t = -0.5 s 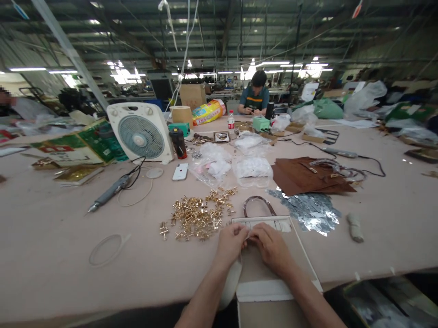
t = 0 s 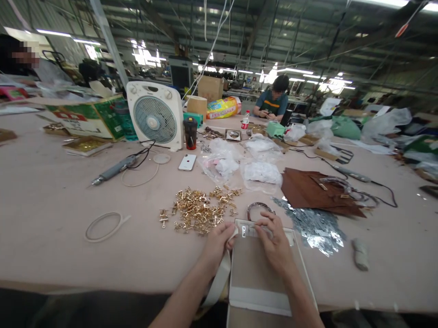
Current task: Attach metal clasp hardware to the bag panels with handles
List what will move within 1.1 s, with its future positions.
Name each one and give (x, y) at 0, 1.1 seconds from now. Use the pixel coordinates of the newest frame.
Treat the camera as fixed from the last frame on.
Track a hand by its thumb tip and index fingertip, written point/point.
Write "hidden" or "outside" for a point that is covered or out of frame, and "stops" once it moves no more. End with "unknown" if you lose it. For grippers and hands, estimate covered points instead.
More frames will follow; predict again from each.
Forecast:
right hand: (260, 226)/(257, 227) (246, 227)/(244, 232)

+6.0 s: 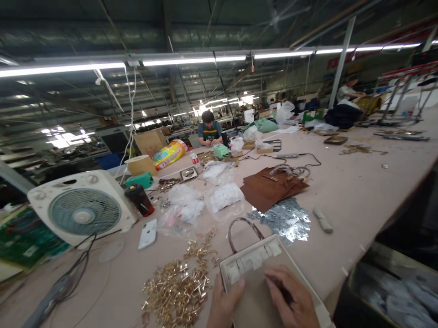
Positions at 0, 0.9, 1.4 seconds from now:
brown bag panel with handle and beige backing: (267, 293) outside outside
left hand: (244, 282)/(238, 265) outside/(391, 319) outside
right hand: (272, 284)/(267, 279) outside/(345, 304) unknown

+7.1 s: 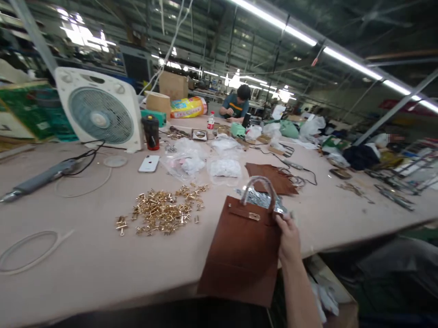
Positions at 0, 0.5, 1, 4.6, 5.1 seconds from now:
brown bag panel with handle and gold lock plate: (243, 251) (243, 254) (234, 252) (224, 230) (224, 238)
right hand: (281, 217)/(281, 218) (261, 211)/(265, 213) (261, 212)/(263, 215) unknown

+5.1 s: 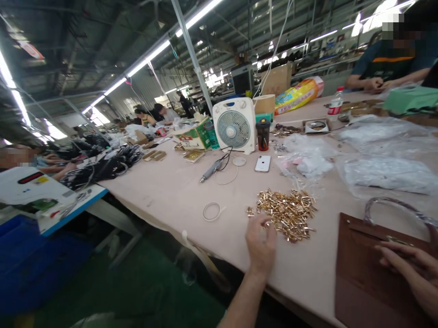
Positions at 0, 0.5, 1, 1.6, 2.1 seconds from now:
thin white tape roll: (211, 211) (214, 211) (360, 236) (389, 229) (384, 232)
left hand: (268, 225)/(270, 219) (219, 220)/(220, 214) (356, 257)/(375, 250) (382, 249)/(401, 241) (379, 252)/(401, 247)

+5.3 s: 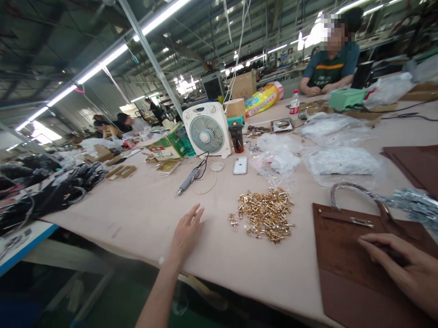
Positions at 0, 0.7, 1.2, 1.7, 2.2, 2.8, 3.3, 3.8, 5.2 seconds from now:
brown bag panel with handle and gold lock plate: (370, 272) (370, 272) (370, 272) (370, 272) (381, 277) (377, 275) (379, 276) (380, 280) (387, 281)
gold metal clasp: hidden (237, 218) (244, 201) (359, 218) (403, 229) (404, 235) (405, 235) (398, 234) (386, 225)
left hand: (202, 223)/(206, 210) (234, 221)/(237, 217) (244, 206)/(243, 199) (358, 215)/(345, 207) (407, 228)/(399, 225) (401, 229)/(414, 236) (401, 230)/(415, 239) (395, 228)/(408, 240) (382, 227)/(389, 222)
right hand: (366, 250)/(363, 239) (369, 242)/(366, 238) (398, 233)/(391, 236) (408, 232)/(399, 234) (437, 237)/(422, 231) (424, 237)/(413, 230) (420, 238)/(415, 238) (412, 238)/(406, 237) (400, 235)/(388, 229)

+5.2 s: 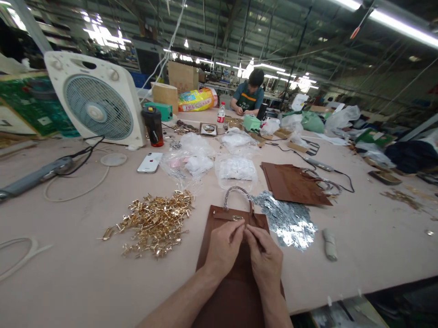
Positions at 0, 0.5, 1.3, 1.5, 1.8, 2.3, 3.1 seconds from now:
gold metal clasp: (245, 226) (246, 227) (249, 232) (257, 231) (255, 236) (252, 231) (250, 233)
left hand: (242, 229)/(247, 223) (242, 232)/(250, 226) (252, 243)/(250, 228) (251, 246)/(253, 227) (257, 243)/(259, 231) (251, 233)/(254, 226) (250, 234)/(250, 229)
right hand: (249, 234)/(245, 229) (253, 230)/(247, 223) (257, 229)/(252, 232) (265, 230)/(259, 232) (260, 235)/(255, 235) (255, 236)/(255, 228) (256, 239)/(253, 239)

